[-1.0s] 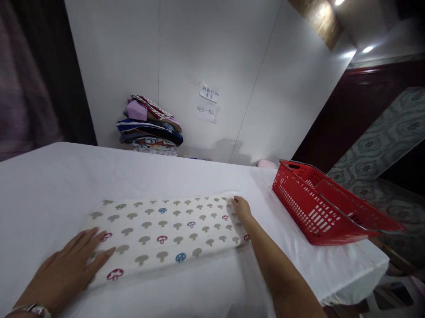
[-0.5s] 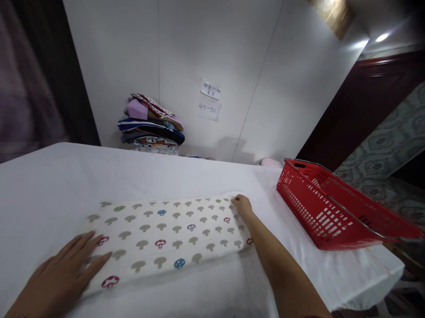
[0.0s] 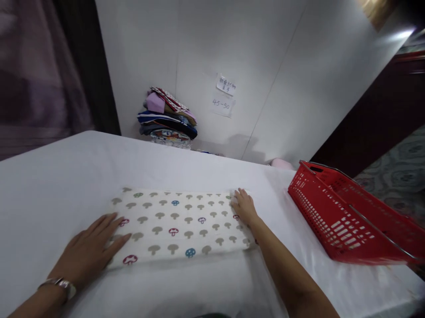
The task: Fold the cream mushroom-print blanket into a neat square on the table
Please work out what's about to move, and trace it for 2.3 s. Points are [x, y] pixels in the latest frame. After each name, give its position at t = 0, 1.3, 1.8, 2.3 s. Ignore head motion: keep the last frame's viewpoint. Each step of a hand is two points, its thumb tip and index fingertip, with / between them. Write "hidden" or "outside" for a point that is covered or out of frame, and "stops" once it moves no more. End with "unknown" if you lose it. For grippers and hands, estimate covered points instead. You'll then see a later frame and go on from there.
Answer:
left hand: [121, 238]/[122, 219] [109, 217]/[89, 211] unknown
right hand: [235, 201]/[236, 192] [252, 226]/[252, 217] [251, 229]/[253, 218] [231, 214]/[232, 200]

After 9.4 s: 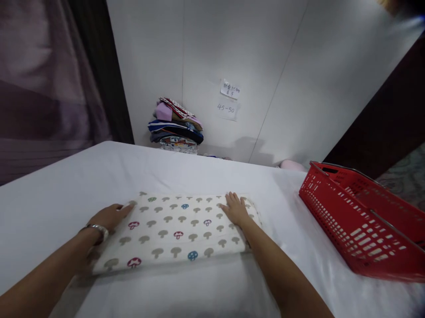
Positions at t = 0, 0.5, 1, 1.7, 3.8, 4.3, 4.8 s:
cream mushroom-print blanket: [180, 227] [184, 229] [190, 229] [190, 229] [215, 223] [235, 218] [233, 216]
right hand: [222, 205]/[226, 195] [205, 211]/[209, 200] [207, 213]/[210, 200] unknown

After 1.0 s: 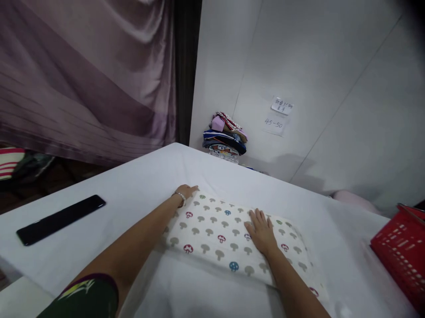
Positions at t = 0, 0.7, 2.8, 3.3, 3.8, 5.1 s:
cream mushroom-print blanket: [229, 235] [228, 234] [262, 238] [283, 241] [277, 238] [251, 233]
left hand: [197, 187]/[192, 192] [198, 190]/[196, 189] [268, 199]/[260, 203] [304, 245]/[301, 243] [309, 274]/[300, 252] unknown

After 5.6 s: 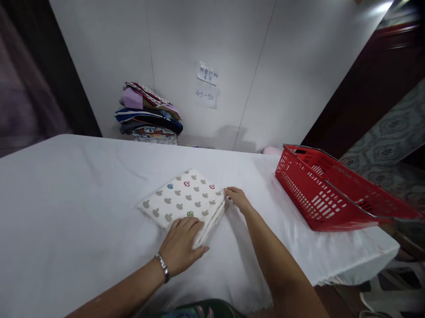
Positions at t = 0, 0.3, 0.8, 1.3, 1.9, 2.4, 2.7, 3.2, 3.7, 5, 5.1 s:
cream mushroom-print blanket: [185, 203] [186, 205] [184, 207] [183, 208] [178, 207] [180, 207] [179, 208] stops
left hand: [205, 247]/[206, 227] [199, 249]/[202, 234] [151, 248]/[170, 232] [187, 218]/[189, 205] [197, 228]/[201, 210] [205, 224]/[206, 206] [214, 228]/[217, 210] [214, 229]/[216, 210] [178, 225]/[185, 221] [159, 185]/[161, 181] [154, 191]/[155, 191]
right hand: [225, 191]/[224, 191] [225, 197]/[223, 196] [216, 222]/[214, 206] [216, 195]/[216, 185] [210, 185]/[207, 177] [209, 187]/[207, 179] [209, 183]/[206, 181] [213, 182]/[209, 177] [190, 205]/[191, 194] [168, 236]/[160, 222] [168, 235]/[161, 221]

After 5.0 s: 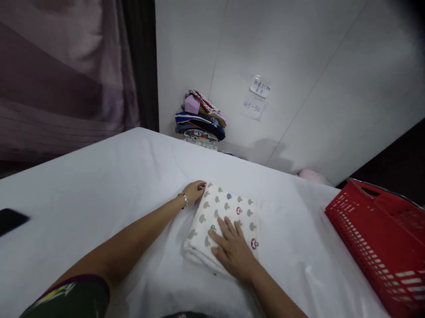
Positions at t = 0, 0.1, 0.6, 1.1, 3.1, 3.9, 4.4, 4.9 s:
cream mushroom-print blanket: [224, 225] [224, 225] [226, 233] [224, 233] [219, 224] [217, 211] [214, 218] [210, 220]
left hand: [206, 190]/[207, 186] [202, 196]/[201, 195] [202, 232]/[189, 246] [196, 239]/[182, 251] [188, 217]/[188, 201] [196, 216]/[187, 224] [185, 220]/[177, 226] [183, 221]/[176, 221]
right hand: [215, 251]/[208, 232] [214, 251]/[209, 232] [201, 268]/[202, 236] [202, 266]/[195, 244] [240, 202]/[246, 197] [245, 213]/[244, 215] [244, 224]/[245, 215] [196, 193]/[192, 184]

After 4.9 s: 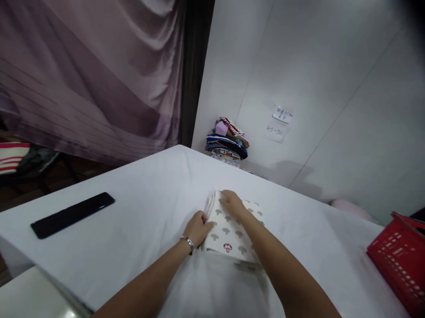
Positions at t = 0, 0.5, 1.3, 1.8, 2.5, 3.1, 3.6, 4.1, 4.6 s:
left hand: [211, 223]/[206, 222] [211, 222]/[207, 228] [210, 220]/[208, 227] [212, 220]/[208, 228] [208, 253]/[215, 243] [203, 243]/[213, 236] [222, 247]/[225, 234] [233, 207]/[226, 195] [232, 204]/[225, 195]
right hand: [223, 200]/[220, 192] [214, 197]/[214, 192] [209, 203]/[209, 194] [228, 230]/[226, 214] [231, 236]/[229, 222] [234, 260]/[230, 232] [246, 267]/[241, 242] [242, 210]/[246, 201] [241, 207]/[244, 199]

